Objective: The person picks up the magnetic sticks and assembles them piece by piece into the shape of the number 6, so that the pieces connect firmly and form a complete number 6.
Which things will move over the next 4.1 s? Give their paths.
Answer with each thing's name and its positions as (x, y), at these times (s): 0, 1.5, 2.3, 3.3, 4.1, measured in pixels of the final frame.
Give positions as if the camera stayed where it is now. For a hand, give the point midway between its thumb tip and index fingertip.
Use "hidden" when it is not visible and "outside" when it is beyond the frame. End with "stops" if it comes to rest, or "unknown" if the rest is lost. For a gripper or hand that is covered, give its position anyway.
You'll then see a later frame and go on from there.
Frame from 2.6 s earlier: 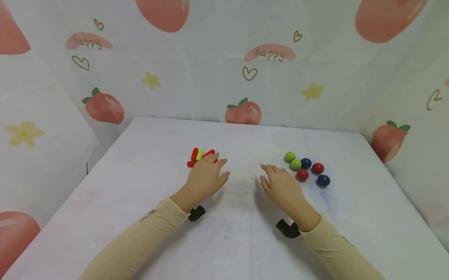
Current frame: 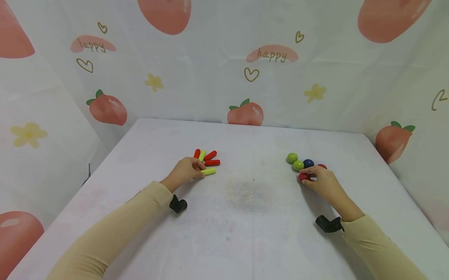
yellow-green magnetic stick: (208, 171) (245, 172) stops
red magnetic ball: (304, 177) (304, 178) (304, 177) (285, 174) (261, 172)
left hand: (203, 174) (240, 172) stops
right hand: (302, 179) (302, 180) (301, 180) (281, 174) (257, 171)

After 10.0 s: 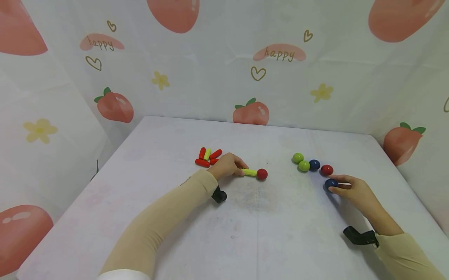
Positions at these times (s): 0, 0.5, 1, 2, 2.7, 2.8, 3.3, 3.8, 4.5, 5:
dark blue magnetic ball: (331, 185) (322, 182) (306, 180) (269, 191) (256, 188) stops
right hand: (330, 183) (320, 181) (303, 181) (266, 191) (252, 190) stops

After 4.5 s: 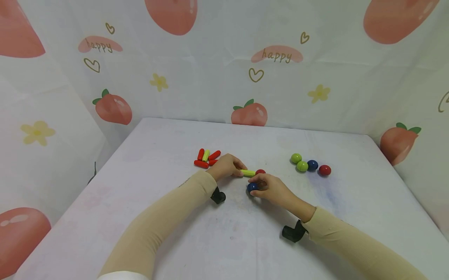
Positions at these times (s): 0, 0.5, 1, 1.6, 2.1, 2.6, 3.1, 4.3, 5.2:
right hand: (248, 189) (248, 189) (248, 189) (259, 171) (259, 171) (257, 175) stops

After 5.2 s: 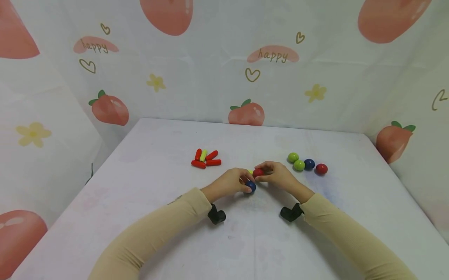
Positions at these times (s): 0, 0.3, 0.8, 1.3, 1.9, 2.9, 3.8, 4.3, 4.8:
dark blue magnetic ball: (250, 187) (245, 176) (235, 167) (231, 168) stops
left hand: (251, 187) (246, 176) (235, 166) (231, 167) (232, 168) (233, 169) (233, 170) (226, 157) (198, 142)

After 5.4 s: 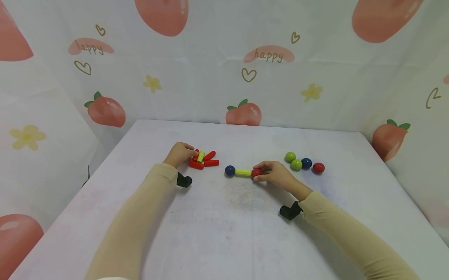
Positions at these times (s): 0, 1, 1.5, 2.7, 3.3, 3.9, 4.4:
red magnetic stick: (196, 155) (195, 152) (202, 146) (225, 184) stops
left hand: (192, 152) (193, 150) (201, 143) (225, 182) stops

